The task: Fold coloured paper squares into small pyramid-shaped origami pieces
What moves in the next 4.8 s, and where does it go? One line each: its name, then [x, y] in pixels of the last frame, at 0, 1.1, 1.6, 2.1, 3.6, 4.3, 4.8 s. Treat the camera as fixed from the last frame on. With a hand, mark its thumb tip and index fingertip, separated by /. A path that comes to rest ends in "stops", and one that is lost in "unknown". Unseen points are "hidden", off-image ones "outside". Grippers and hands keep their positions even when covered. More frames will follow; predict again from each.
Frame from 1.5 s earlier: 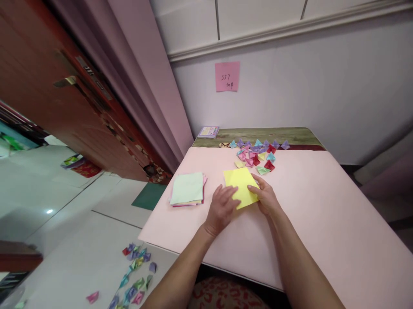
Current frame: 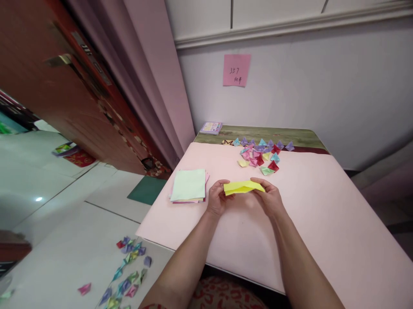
yellow origami paper: [244, 187] [240, 184] [237, 178] [239, 179] [242, 191] [256, 198] [248, 187]
left hand: [225, 186]/[227, 182] [240, 184]/[238, 182] [238, 183]/[238, 181] [245, 187]/[241, 184] [239, 183]/[238, 180] [253, 193]/[249, 198] [243, 186]/[243, 190]
right hand: [253, 187]/[252, 180] [249, 194]/[249, 190] [249, 188]/[251, 189] [249, 186]/[251, 181] [244, 191]/[245, 192] [249, 190]/[250, 191] [267, 179]/[263, 178]

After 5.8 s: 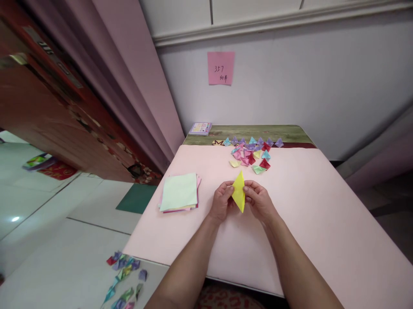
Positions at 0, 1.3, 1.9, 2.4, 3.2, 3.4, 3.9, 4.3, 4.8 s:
yellow origami paper: [239, 191] [237, 191] [242, 198] [232, 192] [236, 186] [227, 181] [236, 187] [237, 188] [236, 184]
left hand: [234, 187]/[236, 186] [230, 185]/[232, 186] [235, 188]/[238, 187] [221, 183]/[224, 195] [236, 189]/[235, 187] [227, 184]/[227, 182] [234, 187]/[233, 188] [236, 189]/[234, 189] [239, 191]/[236, 187]
right hand: [244, 188]/[243, 185] [242, 188]/[241, 186] [235, 196]/[239, 190] [234, 195]/[232, 200] [244, 186]/[242, 181] [246, 187]/[245, 177] [241, 194]/[239, 192] [245, 188]/[242, 180] [244, 188]/[245, 177]

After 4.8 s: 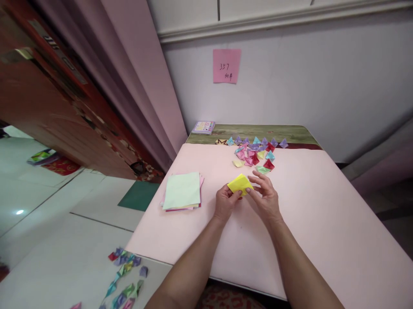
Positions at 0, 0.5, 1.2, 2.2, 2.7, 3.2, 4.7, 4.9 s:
left hand: [243, 191]/[240, 187] [246, 193]/[243, 192] [232, 185]/[236, 184] [241, 191]/[239, 183] [241, 191]/[240, 189] [245, 191]/[241, 190] stops
right hand: [248, 189]/[250, 177] [249, 188]/[250, 178] [239, 194]/[237, 195] [249, 189]/[248, 183] [246, 190]/[246, 186] stops

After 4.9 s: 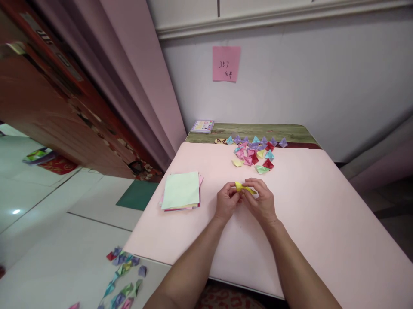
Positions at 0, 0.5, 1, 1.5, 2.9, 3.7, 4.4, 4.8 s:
left hand: [243, 192]/[240, 187] [244, 193]/[242, 188] [246, 194]/[241, 184] [244, 193]/[243, 193] [243, 190]/[239, 183] [242, 192]/[236, 178] [241, 194]/[239, 181] [241, 190]/[238, 186]
right hand: [246, 190]/[244, 186] [244, 192]/[244, 190] [245, 190]/[245, 190] [249, 192]/[249, 198] [246, 191]/[246, 184] [246, 190]/[246, 187] [253, 188]/[250, 189] [252, 189]/[249, 190]

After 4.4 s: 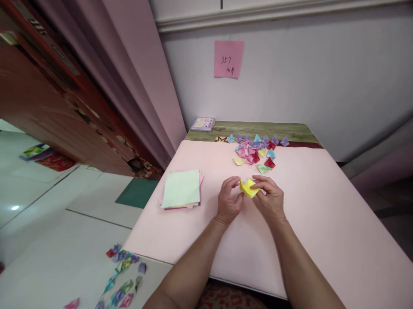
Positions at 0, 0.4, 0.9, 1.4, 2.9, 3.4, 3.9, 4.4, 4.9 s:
yellow origami paper: [249, 187] [248, 189] [246, 194] [245, 186] [241, 188] [243, 191] [239, 188] stops
left hand: [242, 194]/[240, 180] [243, 190]/[239, 185] [240, 190]/[239, 189] [242, 187]/[239, 189] [247, 191]/[244, 193] [249, 194]/[245, 195] [244, 191]/[243, 190] [242, 188]/[243, 188] [243, 189]/[240, 189]
right hand: [255, 188]/[252, 188] [253, 188]/[250, 189] [248, 193]/[242, 189] [243, 191]/[243, 190] [246, 192]/[245, 190] [245, 192]/[241, 188] [245, 192]/[241, 190] [246, 188]/[248, 178] [245, 188]/[245, 187]

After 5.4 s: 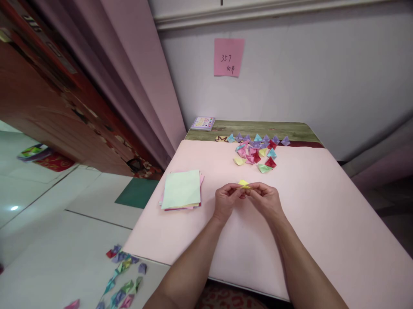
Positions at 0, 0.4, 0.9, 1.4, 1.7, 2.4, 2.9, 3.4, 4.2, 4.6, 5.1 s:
yellow origami paper: [243, 184] [242, 184] [245, 198] [245, 187] stops

